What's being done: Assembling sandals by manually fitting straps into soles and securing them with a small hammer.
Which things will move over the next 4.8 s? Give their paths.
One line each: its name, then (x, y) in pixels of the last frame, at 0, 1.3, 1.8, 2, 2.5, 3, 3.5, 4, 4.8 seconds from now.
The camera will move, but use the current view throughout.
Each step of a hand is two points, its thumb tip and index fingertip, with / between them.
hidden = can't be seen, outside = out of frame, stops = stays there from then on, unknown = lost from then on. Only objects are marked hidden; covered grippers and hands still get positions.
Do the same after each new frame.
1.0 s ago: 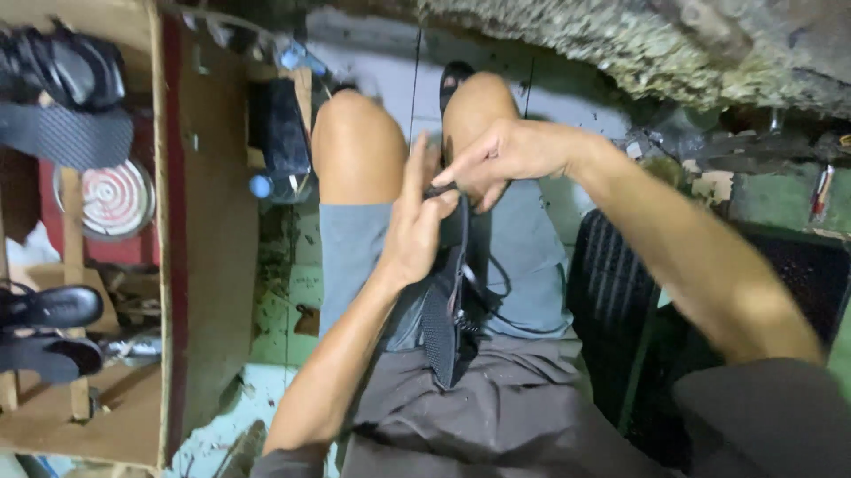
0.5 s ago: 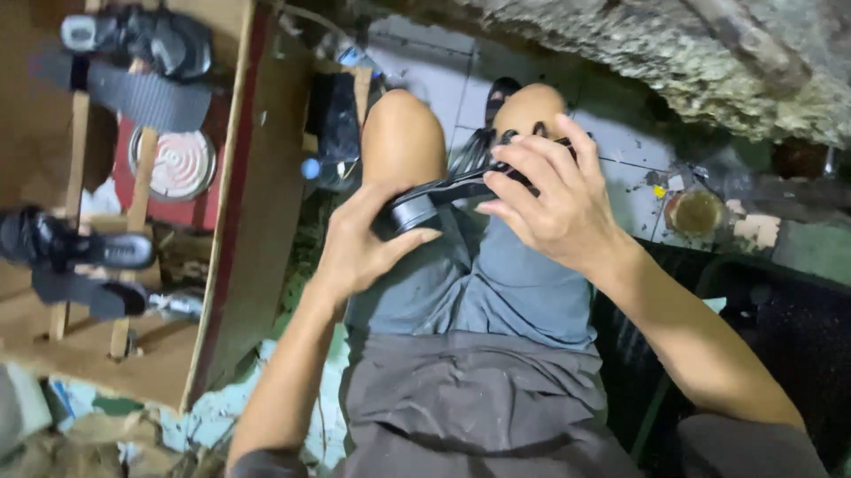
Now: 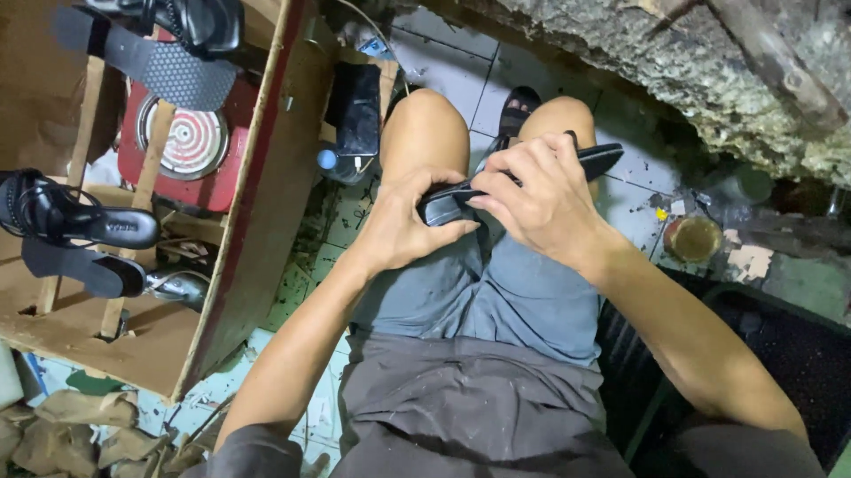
black strappy heeled sandal: (519, 179) (506, 190) (504, 199) (504, 191) (499, 198) (510, 186) (517, 187) (511, 172) (513, 180)
left hand: (472, 228)/(462, 177) (463, 225)/(459, 185) (461, 243)/(454, 195) (461, 233)/(454, 194) (445, 237)/(451, 188) (467, 183)/(466, 183) (462, 184)/(470, 193) (465, 187)/(463, 168) (466, 196)/(460, 180)
right hand: (470, 196)/(479, 182) (467, 191)/(468, 181) (456, 219)/(465, 190) (453, 202)/(467, 181) (462, 217)/(469, 191) (470, 195)/(473, 176) (473, 190)/(484, 187) (474, 177)/(470, 167) (473, 188)/(476, 173)

